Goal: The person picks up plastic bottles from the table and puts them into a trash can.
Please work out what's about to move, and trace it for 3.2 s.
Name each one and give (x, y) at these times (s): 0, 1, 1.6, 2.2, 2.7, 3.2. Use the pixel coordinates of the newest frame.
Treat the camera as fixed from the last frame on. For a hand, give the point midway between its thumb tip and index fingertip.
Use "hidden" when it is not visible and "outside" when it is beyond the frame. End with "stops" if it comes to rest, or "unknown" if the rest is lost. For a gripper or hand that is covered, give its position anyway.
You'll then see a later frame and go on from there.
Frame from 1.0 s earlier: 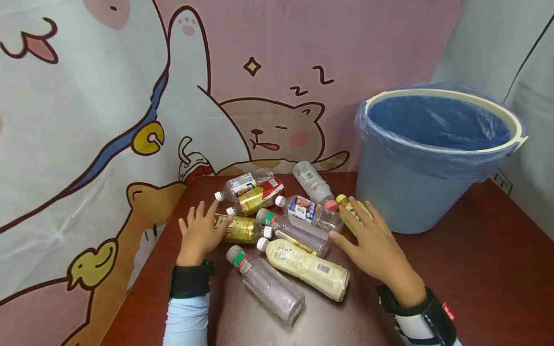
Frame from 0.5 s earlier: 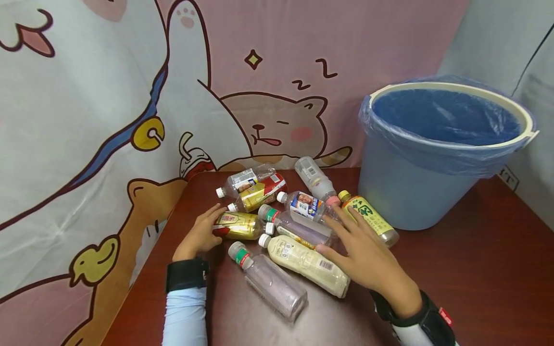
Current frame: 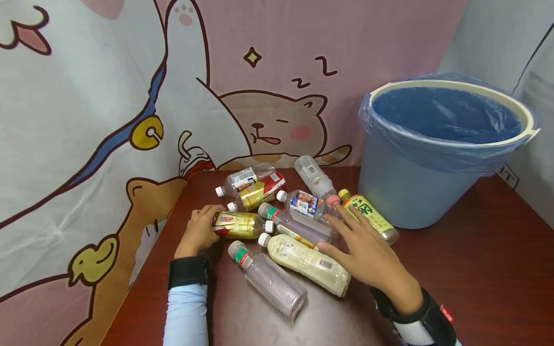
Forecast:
gold and red label bottle: (239, 225) (245, 218) (292, 229) (314, 216) hidden hidden
left hand: (217, 224) (223, 222) (266, 229) (265, 224) (242, 216) unknown
right hand: (322, 232) (342, 215) (342, 231) (368, 220) unknown

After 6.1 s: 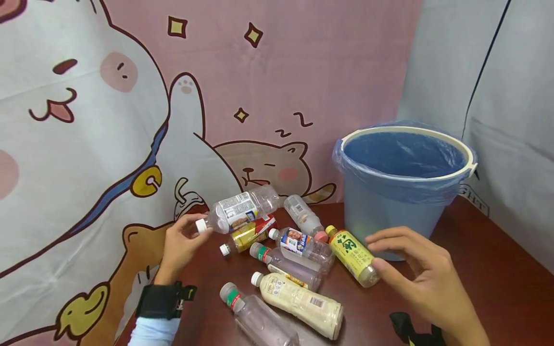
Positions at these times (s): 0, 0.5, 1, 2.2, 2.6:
clear bottle with white and blue label: (241, 209) (283, 249) (289, 257) hidden hidden
left hand: (205, 225) (230, 263) (234, 269) (233, 268) unknown
right hand: (370, 258) (344, 245) (332, 251) unknown

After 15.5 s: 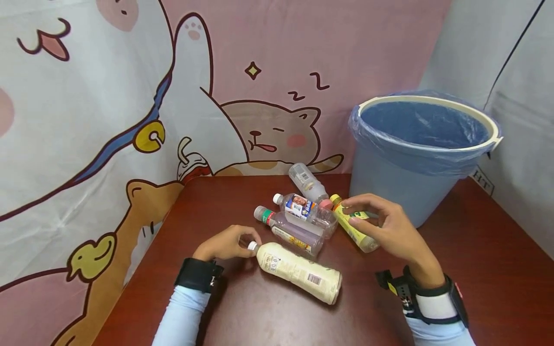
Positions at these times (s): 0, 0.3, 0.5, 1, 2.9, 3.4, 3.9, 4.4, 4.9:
cream label bottle: hidden (288, 262) (287, 235) (300, 223) hidden hidden (428, 147) stops

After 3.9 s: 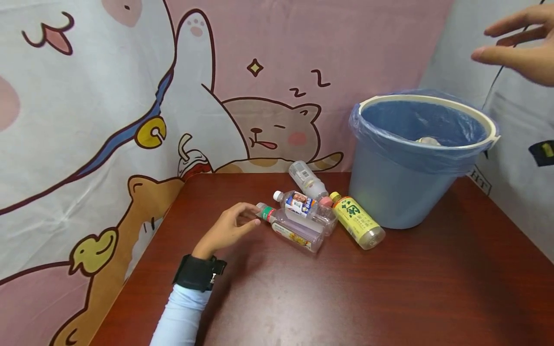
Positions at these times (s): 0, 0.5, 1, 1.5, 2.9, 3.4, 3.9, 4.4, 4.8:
clear bottle with green neck band and sunflower label: (292, 229) (292, 229) (300, 231) (302, 233) (327, 219) (317, 217) (331, 203) (453, 78) hidden
right hand: (492, 33) (435, 174) (394, 223) (391, 222) (352, 217) (348, 216) (374, 200) (507, 47) unknown

